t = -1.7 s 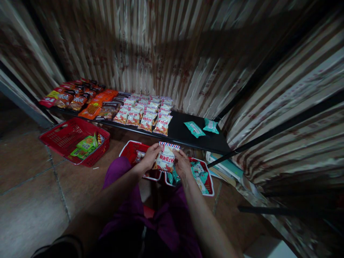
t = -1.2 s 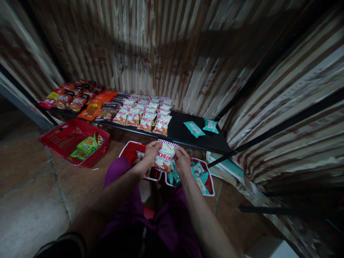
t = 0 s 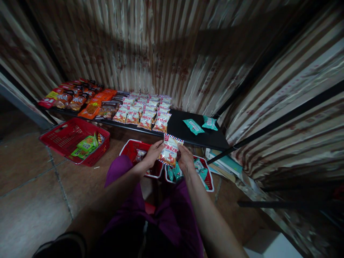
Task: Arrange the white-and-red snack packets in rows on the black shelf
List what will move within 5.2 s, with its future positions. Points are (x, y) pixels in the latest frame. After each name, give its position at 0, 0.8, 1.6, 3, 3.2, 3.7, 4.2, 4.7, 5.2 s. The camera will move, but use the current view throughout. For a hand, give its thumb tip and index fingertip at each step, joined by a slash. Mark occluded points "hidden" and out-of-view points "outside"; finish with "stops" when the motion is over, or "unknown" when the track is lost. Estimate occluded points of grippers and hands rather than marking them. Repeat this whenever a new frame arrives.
white-and-red snack packet: (170, 150) (176, 147) (163, 142) (166, 147) (165, 148) (173, 141) (170, 144) (171, 149) (171, 154)
left hand: (166, 145)/(166, 143) (167, 153)/(162, 153) (164, 136)/(162, 136) (165, 140)/(164, 136) (165, 139)/(163, 137) (167, 143)/(169, 140) (174, 155)/(169, 138) (170, 158)/(169, 142) (165, 162)/(170, 147)
right hand: (177, 143)/(178, 145) (185, 140)/(186, 142) (175, 143)/(174, 145) (176, 142)/(174, 139) (172, 147)/(170, 140) (171, 145)/(178, 138) (175, 143)/(179, 136) (175, 140)/(177, 138) (176, 140)/(175, 144)

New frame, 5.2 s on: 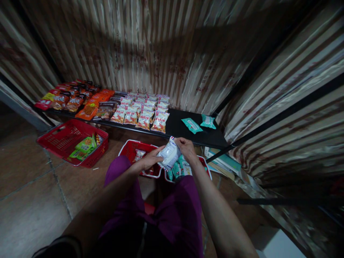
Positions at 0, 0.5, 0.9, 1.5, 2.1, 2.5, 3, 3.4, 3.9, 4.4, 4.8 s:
white-and-red snack packet: (169, 153) (169, 153) (167, 151) (166, 145) (169, 145) (165, 145) (166, 147) (170, 145) (174, 148) (176, 140) (184, 126)
left hand: (163, 161)/(168, 147) (168, 152)/(168, 149) (164, 150)/(165, 149) (164, 144)/(163, 144) (167, 146)/(166, 147) (165, 145)/(164, 146) (167, 148)/(163, 147) (167, 148)/(167, 146) (168, 145)/(166, 143) (173, 140)/(171, 139) (180, 128)/(177, 125)
right hand: (175, 139)/(173, 143) (175, 139)/(173, 141) (177, 142)/(178, 143) (172, 147)/(171, 146) (175, 146)/(174, 145) (175, 149)/(178, 142) (173, 154)/(170, 142) (172, 150)/(172, 143) (176, 153)/(176, 146) (178, 148)/(177, 146) (184, 131)/(183, 131)

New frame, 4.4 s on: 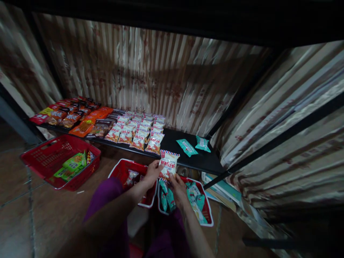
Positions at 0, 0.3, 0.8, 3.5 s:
white-and-red snack packet: (168, 165) (177, 149) (176, 129) (168, 127)
left hand: (165, 164)/(164, 163) (173, 150)/(171, 147) (173, 133)/(170, 131) (175, 141)/(177, 142)
right hand: (170, 174)/(169, 171) (177, 155)/(176, 154) (176, 134)/(179, 133) (175, 142)/(173, 140)

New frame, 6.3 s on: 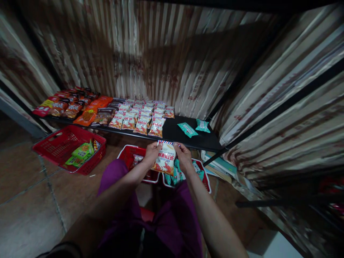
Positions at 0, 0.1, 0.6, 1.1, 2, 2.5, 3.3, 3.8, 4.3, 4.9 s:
white-and-red snack packet: (165, 157) (166, 156) (167, 154) (173, 151) (163, 143) (165, 146) (164, 151) (170, 149) (166, 150) (169, 158)
left hand: (164, 144)/(164, 147) (164, 143)/(164, 146) (164, 140)/(164, 144) (167, 155)/(165, 155) (158, 151)/(156, 152) (158, 149)/(155, 147) (162, 133)/(162, 135) (168, 139)/(168, 141) (162, 138)/(161, 141) (167, 147)/(167, 148)
right hand: (174, 144)/(173, 144) (174, 144)/(172, 144) (170, 152)/(170, 147) (175, 148)/(176, 147) (169, 155)/(172, 154) (167, 158)/(171, 156) (170, 163)/(173, 161) (172, 162)/(170, 158) (176, 159)/(176, 153) (179, 144)/(179, 143)

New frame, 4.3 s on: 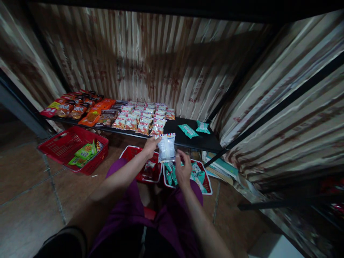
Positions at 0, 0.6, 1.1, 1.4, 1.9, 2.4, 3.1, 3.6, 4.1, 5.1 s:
white-and-red snack packet: (167, 148) (170, 155) (173, 153) (173, 151) (167, 146) (169, 148) (171, 152) (170, 152) (167, 150) (174, 149)
left hand: (163, 136)/(162, 139) (168, 144)/(168, 146) (169, 150)/(169, 150) (169, 152)/(167, 154) (164, 149)/(162, 150) (164, 152)/(162, 152) (167, 161)/(166, 153) (170, 160)/(167, 153) (168, 160)/(165, 149) (169, 152)/(171, 146)
right hand: (176, 156)/(176, 150) (179, 142)/(179, 142) (182, 142)/(183, 142) (183, 140)/(183, 141) (173, 153)/(174, 152) (176, 155)/(177, 154) (178, 150)/(182, 146) (178, 151)/(176, 148) (176, 150)/(171, 147) (177, 151)/(174, 150)

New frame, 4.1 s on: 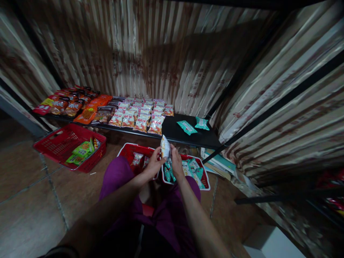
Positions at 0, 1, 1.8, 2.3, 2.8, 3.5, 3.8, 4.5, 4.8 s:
white-and-red snack packet: (165, 148) (172, 147) (175, 132) (176, 122) (177, 118) (175, 114) (174, 111) (172, 112) (171, 112)
left hand: (166, 159)/(163, 147) (167, 150)/(169, 143) (170, 136)/(171, 129) (172, 126)/(171, 119) (174, 121)/(172, 117) (174, 118)/(171, 113) (173, 116)/(170, 111) (171, 118)/(169, 114) (170, 119)/(168, 115)
right hand: (174, 148)/(170, 144) (175, 149)/(173, 148) (177, 133)/(177, 132) (179, 123)/(179, 122) (179, 120)/(178, 120) (177, 115)/(177, 115) (175, 115)/(176, 114) stops

